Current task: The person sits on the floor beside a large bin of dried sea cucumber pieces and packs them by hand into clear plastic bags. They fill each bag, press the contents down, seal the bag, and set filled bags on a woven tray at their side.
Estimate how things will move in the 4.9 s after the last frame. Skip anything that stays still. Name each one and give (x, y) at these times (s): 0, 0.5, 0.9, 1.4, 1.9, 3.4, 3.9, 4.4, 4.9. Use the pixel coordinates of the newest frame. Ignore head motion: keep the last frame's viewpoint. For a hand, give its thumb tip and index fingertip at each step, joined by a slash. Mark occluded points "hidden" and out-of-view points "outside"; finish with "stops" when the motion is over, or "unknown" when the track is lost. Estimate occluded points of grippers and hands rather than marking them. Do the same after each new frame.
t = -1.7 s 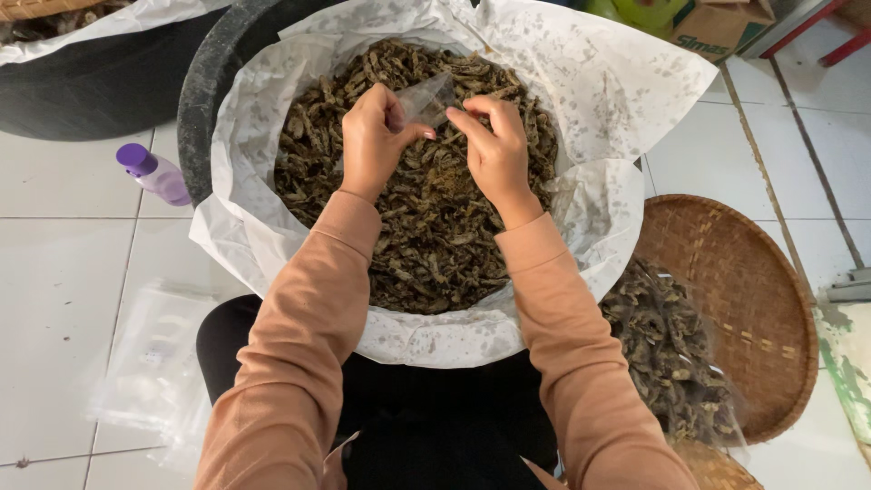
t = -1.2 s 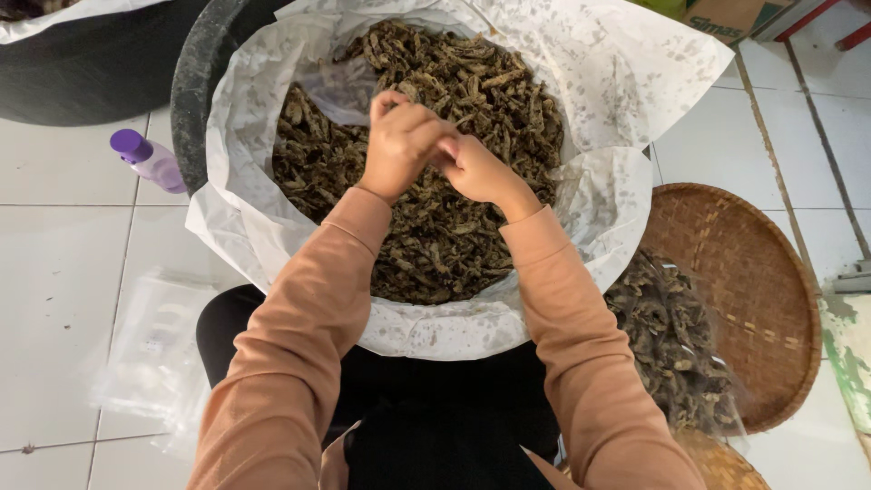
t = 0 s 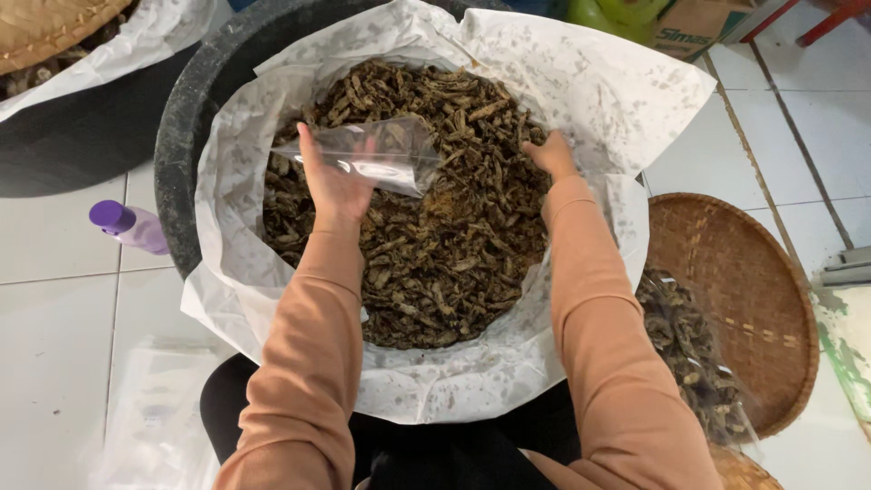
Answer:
clear plastic bag: (370, 154) (389, 166) (386, 156) (395, 146) (388, 138) (379, 137) (389, 152) (392, 153) (384, 126)
handful of dried sea cucumber pieces: hidden hidden (528, 143) (518, 77) (506, 92) (463, 123) (455, 154) (412, 152) (389, 129)
left hand: (299, 130)/(329, 127) (328, 138)/(352, 149) (323, 143)/(358, 142) (317, 155)/(367, 143) (312, 154)/(356, 150) (297, 159)/(348, 142) (323, 151)/(370, 144) (333, 150)/(378, 147) (317, 150)/(363, 138)
right hand: (511, 129)/(544, 116) (492, 140)/(540, 126) (517, 151)/(535, 148) (524, 65)/(527, 69) (517, 66)/(509, 58) (449, 117)/(446, 94) (412, 132)/(450, 101) (422, 125)/(431, 111) (445, 170)/(455, 135)

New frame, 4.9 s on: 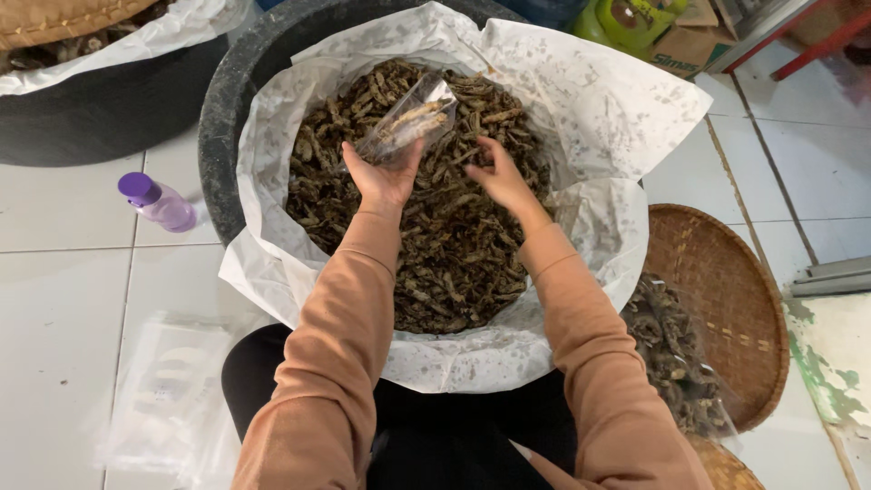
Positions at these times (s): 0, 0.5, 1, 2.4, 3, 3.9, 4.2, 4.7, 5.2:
clear plastic bag: (406, 122) (400, 121) (402, 123) (389, 118) (390, 146) (394, 147) (393, 142) (389, 141) (374, 140)
handful of dried sea cucumber pieces: (410, 125) (390, 141) (388, 144) (377, 136) (380, 155) hidden hidden hidden hidden
small handful of dried sea cucumber pieces: hidden hidden hidden (432, 169) (486, 120) hidden hidden hidden hidden
left hand: (342, 140)/(383, 133) (334, 140)/(377, 132) (334, 139)/(374, 131) (321, 135)/(360, 122) (322, 138)/(355, 128) (367, 124)/(394, 130) (362, 120)/(384, 122) (307, 122)/(362, 99) (335, 105)/(352, 99)
right hand: (462, 167)/(471, 136) (472, 215)/(453, 205) (465, 175)/(473, 161) (426, 179)/(432, 162) (486, 135)/(483, 110) (432, 174)/(414, 164) (414, 189)/(392, 173) (431, 174)/(429, 166) (427, 179)/(403, 177)

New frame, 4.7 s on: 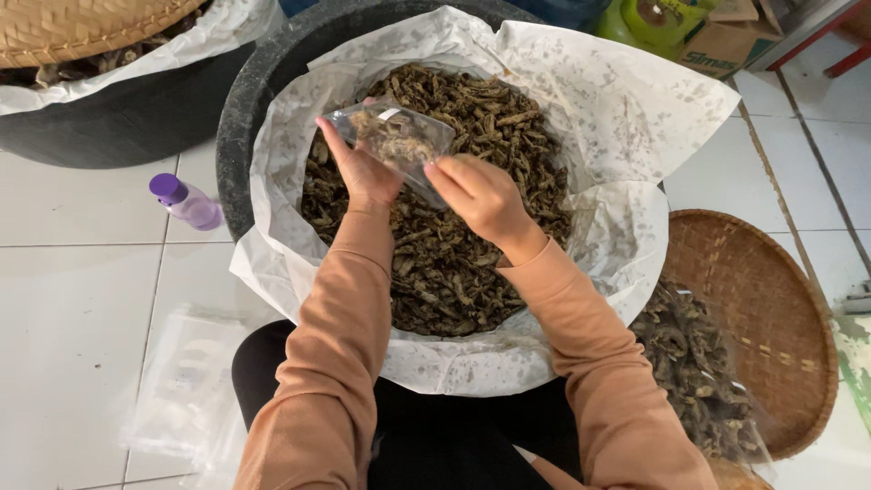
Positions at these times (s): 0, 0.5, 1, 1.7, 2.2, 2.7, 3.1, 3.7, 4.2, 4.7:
clear plastic bag: (396, 143) (383, 142) (381, 128) (368, 126) (364, 128) (412, 143) (406, 146) (393, 134) (387, 124) (400, 141)
left hand: (320, 126)/(374, 104) (347, 110)/(365, 103) (352, 105)/(367, 100) (317, 114)/(344, 99) (317, 114)/(338, 106) (392, 125)/(408, 122) (404, 127)/(413, 130) (390, 109)/(405, 115) (368, 117)/(373, 105) (387, 113)/(405, 114)
right hand: (434, 175)/(430, 166) (433, 181)/(409, 178) (427, 205)/(420, 190) (435, 178)/(427, 172) (456, 170)/(445, 160) (452, 165)/(447, 157) (432, 180)/(429, 171) (430, 177)/(416, 179) (468, 134)/(470, 134) (443, 176)/(431, 167)

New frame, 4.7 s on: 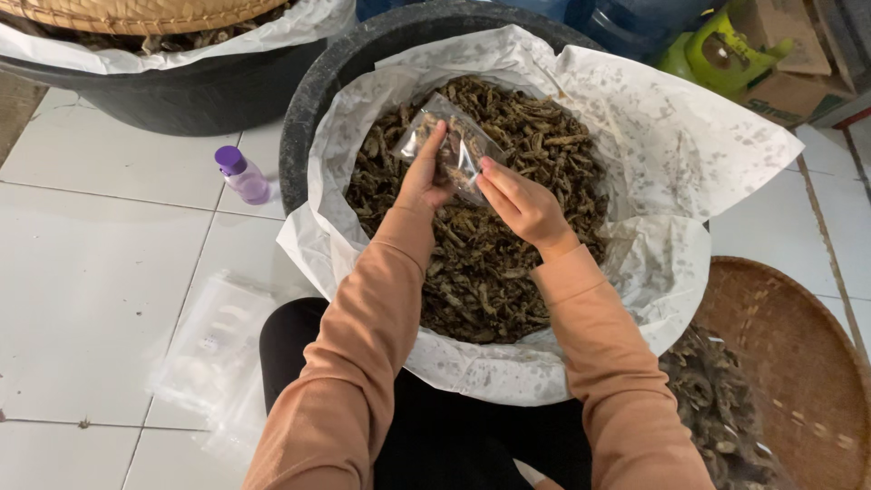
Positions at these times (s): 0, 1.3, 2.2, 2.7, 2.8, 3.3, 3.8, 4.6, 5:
clear plastic bag: (450, 147) (532, 178) outside outside stops
clear plastic bag: hidden hidden hidden hidden hidden hidden (178, 203) (498, 195) (523, 184)
left hand: (441, 120)/(457, 123) (526, 161)/(542, 163) (792, 362)/(775, 296) unknown
right hand: (488, 185)/(479, 175) (580, 246)/(555, 198) outside outside outside (629, 256)/(636, 245) (550, 203)/(546, 194) (574, 183)/(571, 169) (535, 203)/(530, 192)

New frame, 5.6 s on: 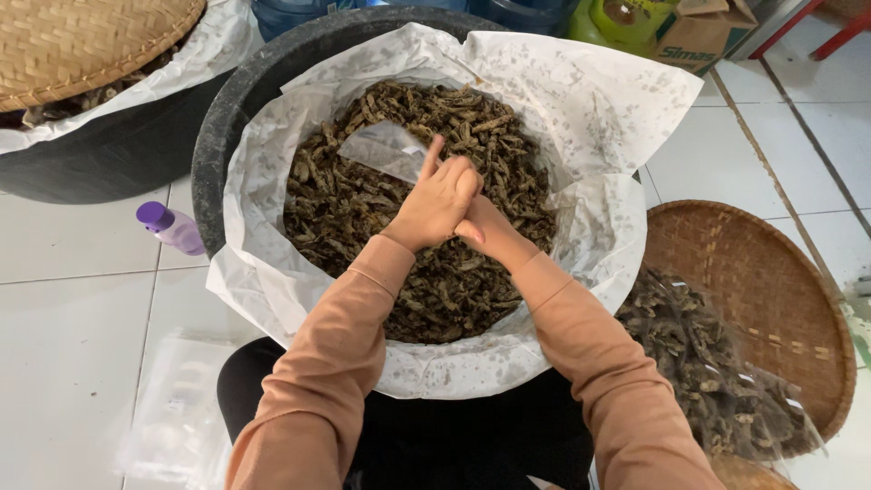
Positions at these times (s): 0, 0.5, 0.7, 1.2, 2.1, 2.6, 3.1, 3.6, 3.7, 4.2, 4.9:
clear plastic bag: (388, 152) (463, 165) (478, 174) (464, 177) (467, 198) (466, 195) (345, 133) (376, 144) (377, 142) (381, 139) (399, 143)
left hand: (481, 240)/(463, 183) (473, 166)/(446, 142) (486, 178)/(457, 151) (444, 150)/(427, 142) (445, 156)/(426, 134) (449, 149)/(422, 120) (274, 125)/(280, 139) (304, 135)/(318, 133) (306, 137)/(322, 139) (314, 142)/(338, 151) (330, 147)/(360, 147)
right hand: (445, 211)/(443, 197) (438, 178)/(431, 143) (451, 169)/(451, 137) (444, 188)/(438, 144) (440, 196)/(422, 157) (435, 192)/(429, 147) (424, 274)/(406, 228) (465, 331)/(417, 285) (473, 334)/(415, 295) (469, 326)/(430, 298) (505, 122)/(534, 81)

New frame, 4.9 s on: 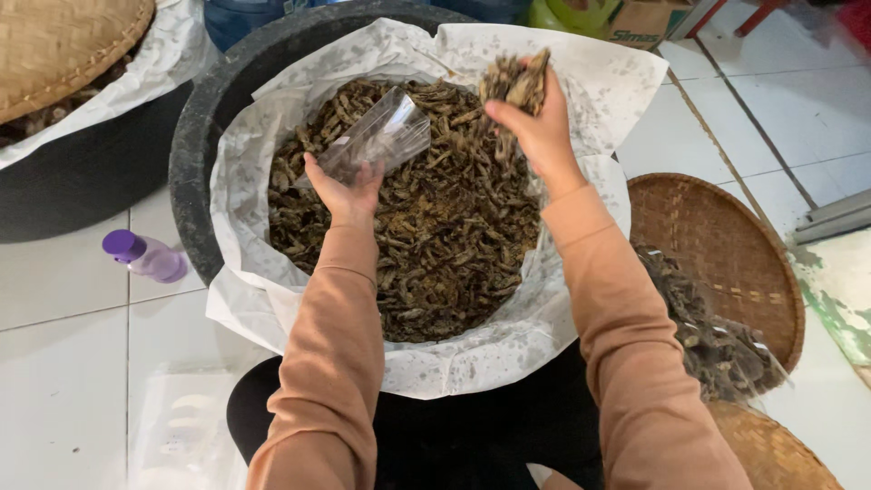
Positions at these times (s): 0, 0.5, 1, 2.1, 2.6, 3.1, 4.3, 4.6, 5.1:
clear plastic bag: (374, 142) (389, 146) (394, 140) (390, 166) (347, 142) (355, 147) (382, 151) (405, 160) (382, 160)
handful of dried sea cucumber pieces: (514, 93) (457, 53) (458, 60) (413, 151) (348, 131) (354, 160) (362, 175) (385, 174) (372, 169)
small handful of dried sea cucumber pieces: hidden hidden hidden hidden hidden hidden (498, 135) (461, 139) (422, 172)
left hand: (304, 151)/(332, 148) (324, 156)/(341, 161) (333, 155)/(365, 143) (322, 175)/(353, 160) (300, 181)/(326, 156) (298, 172)/(325, 147) (315, 175)/(341, 156) (332, 173)/(367, 156) (317, 154)/(345, 133)
right hand: (486, 112)/(510, 70) (430, 71)/(459, 23) (432, 68)/(463, 29) (431, 113)/(448, 119) (462, 133)/(465, 123) (476, 346)/(446, 298) (501, 148)/(509, 141) (456, 146)/(456, 130) (432, 185)/(438, 159)

